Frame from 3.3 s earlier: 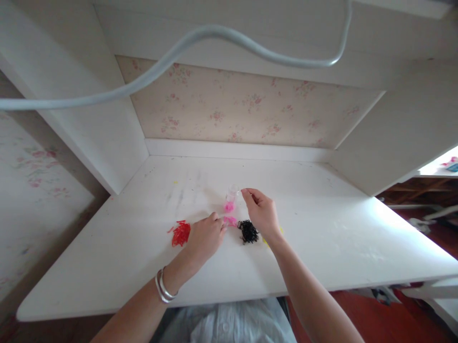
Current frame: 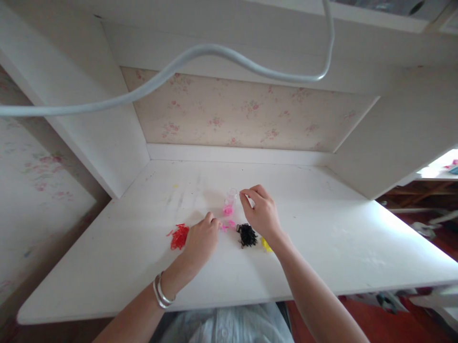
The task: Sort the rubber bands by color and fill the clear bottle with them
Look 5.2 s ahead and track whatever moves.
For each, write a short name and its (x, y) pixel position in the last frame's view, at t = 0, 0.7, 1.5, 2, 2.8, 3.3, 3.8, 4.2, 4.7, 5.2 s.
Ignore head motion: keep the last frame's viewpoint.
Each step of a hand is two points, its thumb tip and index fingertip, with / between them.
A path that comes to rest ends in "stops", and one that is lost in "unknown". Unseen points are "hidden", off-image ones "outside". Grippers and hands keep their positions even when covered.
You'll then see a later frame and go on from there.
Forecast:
pink rubber band: hidden (225, 203) (230, 191) hidden hidden hidden hidden hidden hidden hidden
pink rubber band: hidden hidden hidden (244, 213) (231, 194) hidden hidden hidden hidden hidden
pink rubber band: hidden hidden hidden hidden hidden hidden (223, 199) (228, 189) hidden hidden
pink rubber band: hidden hidden hidden hidden hidden hidden hidden hidden (247, 213) (240, 194)
left hand: (217, 225)/(217, 229) (223, 204)/(222, 204) (228, 189)/(227, 191) (222, 222)/(221, 226) (219, 229)/(221, 232) (216, 225)/(217, 228) (222, 201)/(220, 201) (229, 188)/(225, 189) (229, 190)/(227, 193) (221, 229)/(219, 232)
right hand: (245, 196)/(239, 196) (237, 228)/(238, 233) (241, 225)/(238, 230) (249, 213)/(246, 218) (235, 189)/(234, 192) (243, 205)/(240, 209) (235, 230)/(235, 234) (240, 228)/(238, 231) (252, 216)/(246, 217) (246, 194)/(242, 196)

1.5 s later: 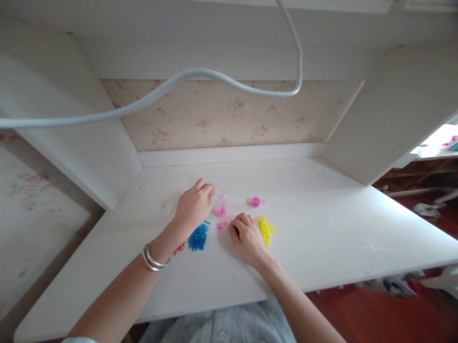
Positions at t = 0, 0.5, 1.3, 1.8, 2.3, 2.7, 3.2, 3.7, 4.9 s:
pink rubber band: hidden (232, 212) (218, 195) hidden hidden hidden hidden hidden hidden
pink rubber band: hidden hidden hidden hidden (209, 201) (214, 191) hidden hidden hidden
pink rubber band: hidden hidden hidden hidden hidden hidden (236, 213) (226, 194) hidden
pink rubber band: hidden hidden hidden hidden hidden (218, 229) (218, 229) (217, 229) (208, 207)
left hand: (213, 191)/(214, 192) (212, 224)/(212, 228) (211, 231)/(214, 234) (207, 228)/(209, 231) (208, 203)/(207, 203) (214, 189)/(212, 190) (214, 191)/(214, 194) (212, 231)/(212, 234) (206, 210)/(208, 211)
right hand: (231, 226)/(230, 230) (236, 212)/(234, 218) (221, 189)/(221, 193) (231, 205)/(229, 209) (226, 230)/(227, 235) (231, 228)/(229, 231) (240, 215)/(236, 216) (231, 194)/(228, 196) (229, 223)/(228, 224)

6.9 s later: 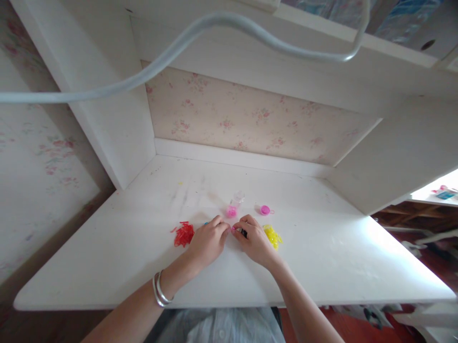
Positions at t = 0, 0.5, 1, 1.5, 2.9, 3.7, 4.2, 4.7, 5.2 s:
pink rubber band: (233, 230) (252, 198) (242, 193) hidden hidden hidden hidden hidden hidden
pink rubber band: (230, 229) (230, 231) (230, 227) (234, 198) hidden hidden hidden hidden hidden
yellow rubber band: hidden hidden hidden hidden hidden (282, 237) (280, 223) (247, 190) hidden
left hand: (229, 229)/(230, 233) (230, 231)/(230, 233) (228, 228)/(229, 231) (234, 199)/(232, 200) (231, 216)/(232, 216) (228, 258)/(231, 258) (228, 258)/(232, 261) stops
right hand: (234, 229)/(232, 231) (254, 199)/(251, 199) (248, 193)/(243, 192) (276, 243)/(270, 242) (287, 247)/(280, 245) (287, 239)/(283, 236) (286, 224)/(280, 223) (252, 190)/(248, 191) (260, 192)/(254, 193)

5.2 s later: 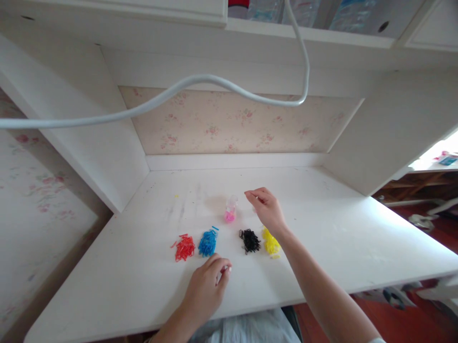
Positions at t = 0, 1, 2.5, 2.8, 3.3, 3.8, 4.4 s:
yellow rubber band: hidden (283, 242) (293, 236) (277, 218) (232, 197) hidden hidden
left hand: (227, 268)/(233, 270) (275, 260)/(274, 263) (221, 199)/(224, 199) (215, 219)/(218, 221) (214, 226)/(218, 229) (215, 228)/(219, 230) (264, 257)/(261, 257)
right hand: (249, 195)/(244, 196) (292, 248)/(283, 242) (297, 237)/(294, 238) (281, 220)/(278, 221) (236, 197)/(233, 198) (243, 197)/(241, 199) (285, 236)/(281, 234)

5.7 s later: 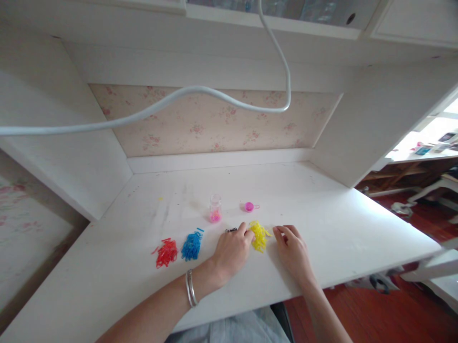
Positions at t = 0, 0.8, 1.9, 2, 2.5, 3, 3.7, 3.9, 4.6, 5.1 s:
yellow rubber band: (253, 230) (228, 210) hidden hidden hidden hidden hidden hidden hidden hidden
yellow rubber band: (273, 230) (275, 227) (278, 222) (272, 218) (216, 196) hidden hidden hidden hidden hidden
yellow rubber band: hidden hidden hidden hidden hidden hidden (268, 235) (267, 236) (273, 233) (247, 207)
left hand: (251, 238)/(250, 240) (225, 208)/(228, 209) (202, 202)/(206, 205) (203, 215)/(206, 217) (208, 235)/(211, 242) (209, 236)/(213, 244) (233, 250)/(235, 255) (248, 256)/(246, 256) (250, 248)/(250, 248) (247, 248)/(250, 245)
right hand: (276, 229)/(272, 231) (278, 228)/(275, 231) (281, 222)/(278, 224) (275, 217)/(273, 219) (220, 195)/(218, 198) (219, 195)/(216, 198) (273, 238)/(270, 236) (271, 239)/(268, 237) (278, 235)/(275, 235) (251, 209)/(247, 211)

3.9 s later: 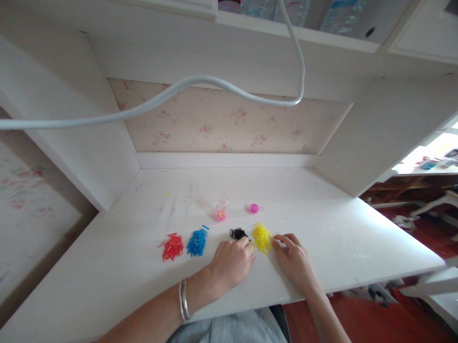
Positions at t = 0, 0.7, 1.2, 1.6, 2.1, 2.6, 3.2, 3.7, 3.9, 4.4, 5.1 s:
yellow rubber band: (272, 238) (278, 235) (256, 207) (226, 194) hidden hidden hidden hidden hidden hidden hidden
yellow rubber band: hidden hidden hidden hidden hidden (243, 215) (222, 197) hidden hidden hidden hidden
yellow rubber band: hidden hidden hidden hidden hidden hidden (270, 246) (274, 238) (276, 239) (244, 205) (222, 193)
left hand: (254, 255)/(251, 256) (255, 248)/(254, 248) (252, 248)/(255, 246) (252, 249)/(255, 247) (254, 240)/(256, 241) (241, 212)/(242, 220) (219, 194)/(220, 196) (219, 194)/(221, 197) (215, 207)/(218, 209) (206, 230)/(210, 234) (204, 234)/(210, 238)
right hand: (276, 241)/(272, 239) (283, 237)/(279, 237) (260, 210)/(256, 211) (230, 193)/(227, 195) (251, 206)/(247, 208) (266, 253)/(262, 252) (272, 250)/(269, 248) (278, 247)/(273, 239) (281, 244)/(277, 241) (247, 205)/(248, 203) (226, 192)/(223, 192)

